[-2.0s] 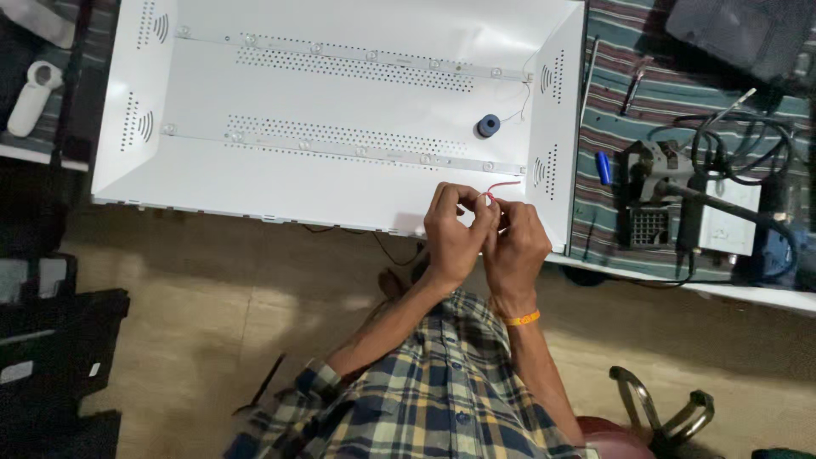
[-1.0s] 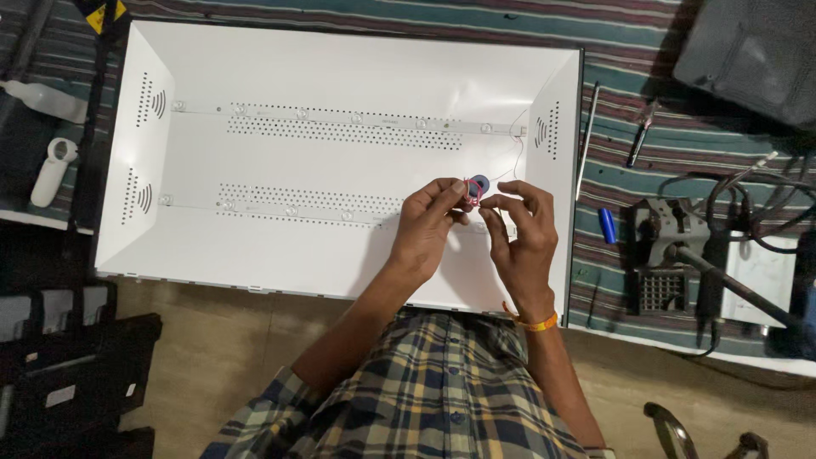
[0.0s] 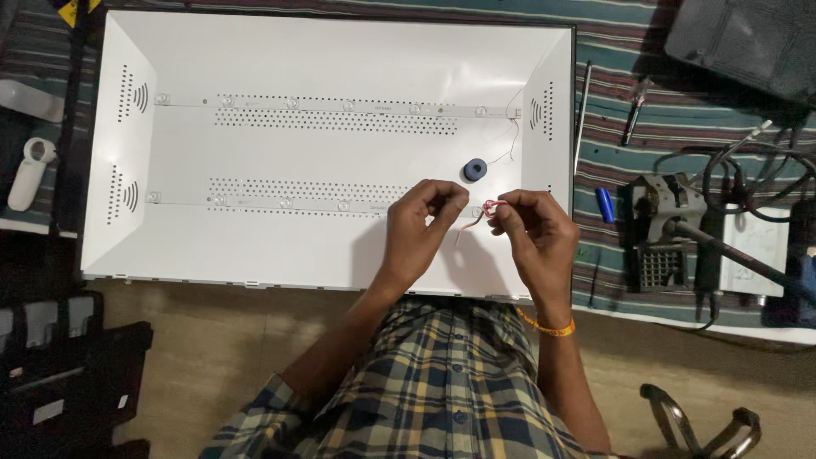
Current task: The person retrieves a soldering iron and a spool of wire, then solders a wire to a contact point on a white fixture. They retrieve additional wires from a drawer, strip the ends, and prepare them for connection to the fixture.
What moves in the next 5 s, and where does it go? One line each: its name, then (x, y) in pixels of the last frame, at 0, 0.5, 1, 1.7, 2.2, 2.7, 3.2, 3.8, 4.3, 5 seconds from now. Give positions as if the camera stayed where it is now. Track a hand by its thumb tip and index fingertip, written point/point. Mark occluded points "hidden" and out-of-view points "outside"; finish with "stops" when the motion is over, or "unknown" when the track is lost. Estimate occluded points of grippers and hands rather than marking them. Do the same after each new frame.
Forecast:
thin red and white wire: (488, 209) (479, 208) (473, 218) (472, 210) (485, 199) (473, 191) (479, 192) (479, 205) (478, 218) (477, 217)
left hand: (466, 202)/(466, 196) (474, 211)/(466, 204) (459, 205)/(458, 206) (459, 208)/(460, 206) (445, 191)/(444, 192) (456, 201)/(456, 200) (469, 205)/(467, 197) (469, 205)/(470, 199) (473, 216)/(473, 208) (470, 214)/(464, 209)
right hand: (500, 205)/(502, 197) (483, 221)/(485, 214) (481, 235)/(487, 229) (478, 229)/(476, 244) (576, 206)/(555, 213) (556, 187)/(563, 169) (477, 206)/(483, 194) (495, 205)/(496, 194) (481, 220)/(484, 219) (480, 231)/(485, 228)

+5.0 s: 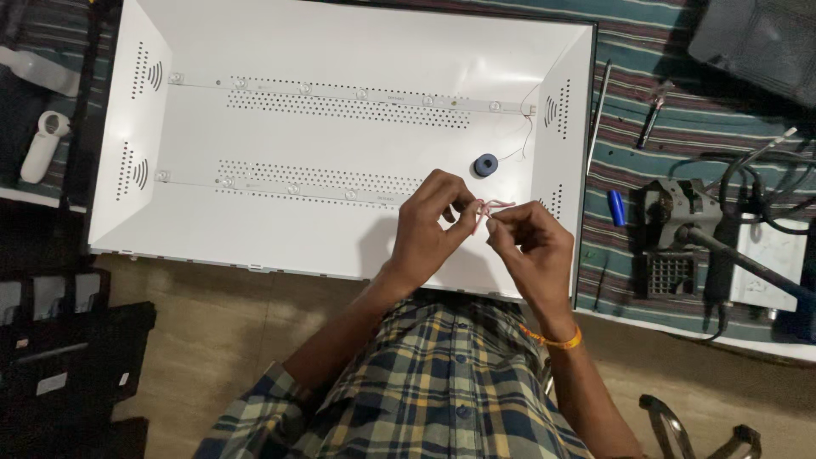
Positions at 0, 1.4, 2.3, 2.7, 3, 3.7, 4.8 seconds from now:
thin red and white wire: (486, 210) (495, 215) (464, 172) (489, 177) (518, 215) (477, 162) (490, 243)
left hand: (479, 207)/(473, 202) (479, 222)/(487, 211) (436, 151)/(442, 146) (432, 161)/(442, 173) (445, 230)/(442, 260) (355, 128)/(363, 151) (439, 175)/(438, 197)
right hand: (488, 225)/(494, 222) (512, 217)/(512, 216) (509, 219)/(516, 198) (535, 199)/(534, 189) (605, 182)/(596, 178) (591, 181)/(593, 176) (575, 228)/(581, 207)

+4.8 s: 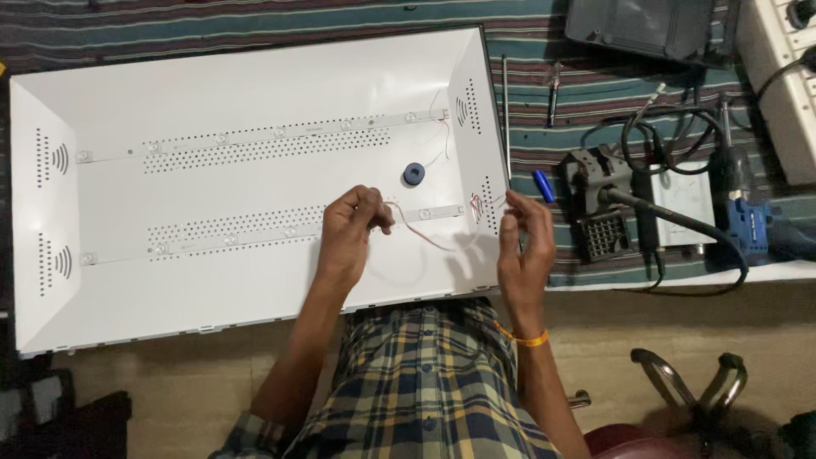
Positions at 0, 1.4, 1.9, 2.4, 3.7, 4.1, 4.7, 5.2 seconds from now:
left hand: (371, 191)/(376, 212) (232, 230)/(220, 209) outside outside (138, 432)/(159, 413) (223, 398)/(236, 404) (408, 319)/(404, 327) (599, 317)/(586, 309)
right hand: (506, 211)/(508, 190) (249, 226)/(229, 215) (23, 331)/(46, 237) outside (235, 286)/(250, 303) (292, 317)/(297, 319) (494, 380)/(492, 383) (608, 326)/(599, 323)

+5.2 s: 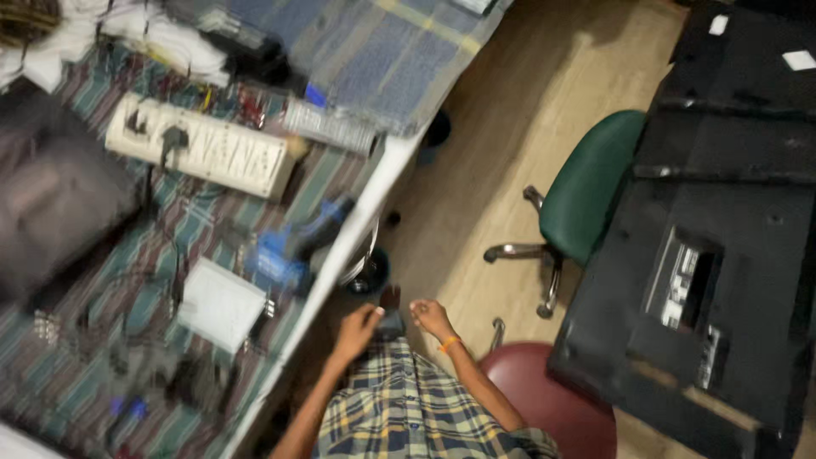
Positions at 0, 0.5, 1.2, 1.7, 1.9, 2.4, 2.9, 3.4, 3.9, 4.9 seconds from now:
left hand: (383, 307)/(379, 306) (455, 174)/(452, 184) (577, 7)/(568, 17) outside outside outside outside outside outside outside
right hand: (402, 298)/(400, 300) (457, 173)/(459, 173) outside outside outside outside outside outside outside outside

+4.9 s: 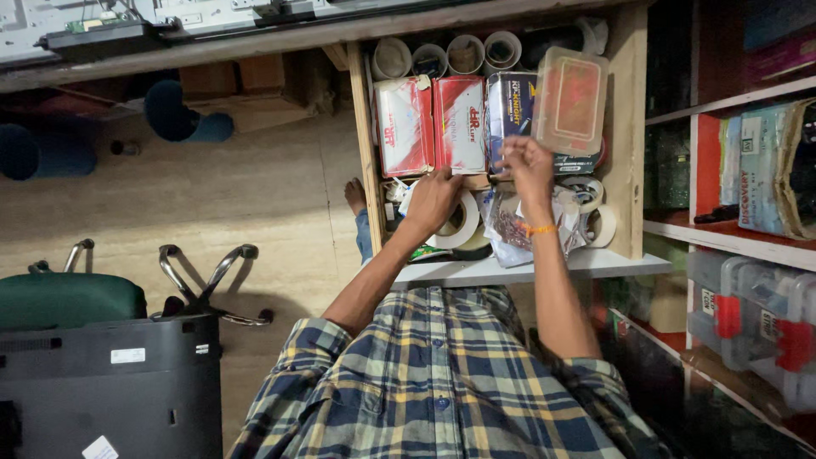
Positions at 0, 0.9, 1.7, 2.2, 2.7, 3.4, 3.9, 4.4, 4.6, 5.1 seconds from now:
dark blue cardboard box: (513, 119) (519, 130) (518, 144) stops
tangled bundle of assorted cables: hidden (514, 131) (505, 140) (512, 144) (519, 150) (523, 158) (523, 159) (523, 157) (523, 157) (518, 147)
left hand: (472, 182)/(467, 174) (467, 204)/(466, 197) (453, 216)/(461, 200) (456, 219)/(463, 203) (462, 217)/(466, 208) (519, 188)/(497, 160) (504, 178)/(487, 166) (501, 180)/(487, 163) stops
right hand: (498, 141)/(496, 133) (536, 180)/(571, 154) (522, 129)/(529, 116) (555, 136)/(553, 138) (569, 155)/(569, 149) (603, 161)/(603, 157) (621, 167)/(617, 167) (620, 167)/(619, 166) (612, 162)/(613, 161) (511, 176)/(528, 175)

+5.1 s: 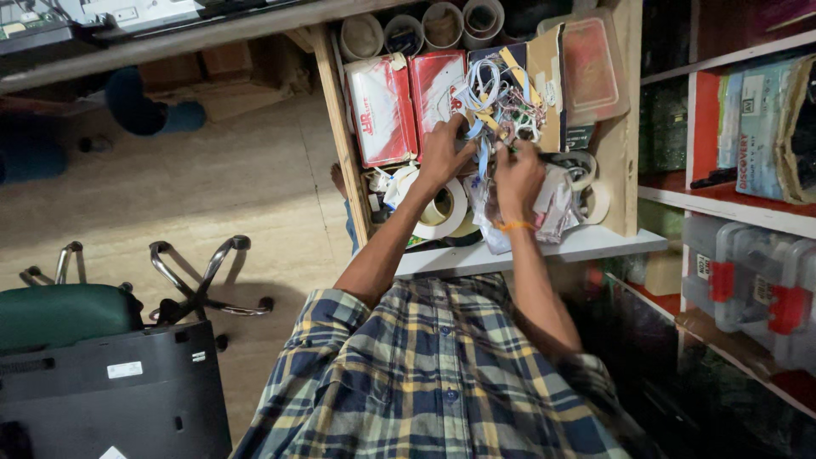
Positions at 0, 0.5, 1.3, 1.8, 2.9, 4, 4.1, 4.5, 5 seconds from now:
dark blue cardboard box: (502, 98) (502, 98) (502, 98) (502, 98) (502, 98) (511, 35) (508, 14) hidden hidden
tangled bundle of assorted cables: (501, 99) (496, 101) (501, 72) (501, 72) (501, 72) hidden hidden hidden hidden
coiled pink wire with white connector: hidden (525, 136) (509, 133) (506, 120) (261, 83) (314, 144) (311, 127) (202, 82) outside
left hand: (487, 135)/(473, 114) (502, 127)/(498, 102) (487, 145)/(504, 136) (474, 135)/(489, 129) (231, 117)/(250, 102) (306, 147)/(319, 155) (305, 130)/(318, 142) (182, 94)/(210, 80) outside
right hand: (497, 132)/(514, 129) (540, 145)/(538, 158) (530, 132)/(523, 146) (520, 130)/(515, 134) (276, 76)/(281, 84) (506, 60)/(535, 35) (511, 47)/(533, 21) (273, 84)/(261, 64) outside

